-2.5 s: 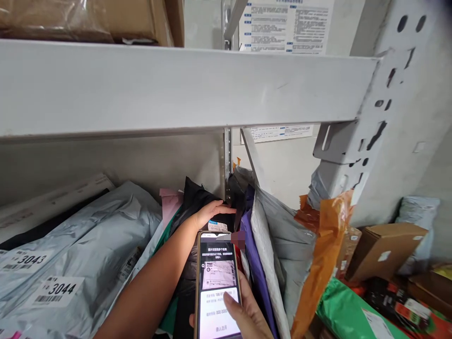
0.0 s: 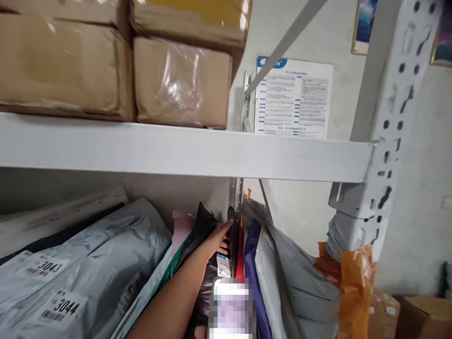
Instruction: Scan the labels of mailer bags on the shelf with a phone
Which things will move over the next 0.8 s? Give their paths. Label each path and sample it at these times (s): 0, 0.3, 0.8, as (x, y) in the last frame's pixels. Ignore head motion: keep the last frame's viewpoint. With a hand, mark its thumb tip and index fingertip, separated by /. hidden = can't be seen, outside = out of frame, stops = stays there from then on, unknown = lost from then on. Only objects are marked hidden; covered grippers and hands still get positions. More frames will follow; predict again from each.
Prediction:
black mailer bag with label: (205, 264) (204, 285) (204, 285)
left hand: (229, 220)/(231, 228) (231, 250)/(231, 234) unknown
right hand: (330, 240)/(324, 252) (334, 246)/(326, 249) (329, 229)/(329, 246)

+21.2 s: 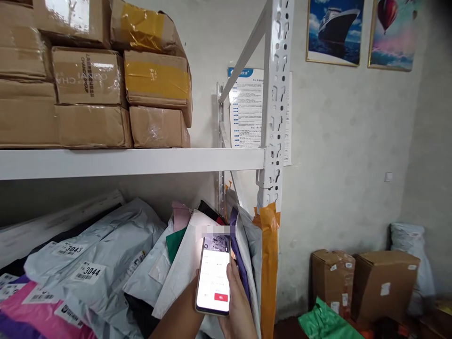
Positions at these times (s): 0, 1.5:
left hand: (213, 281)/(225, 256) (222, 274)/(230, 259)

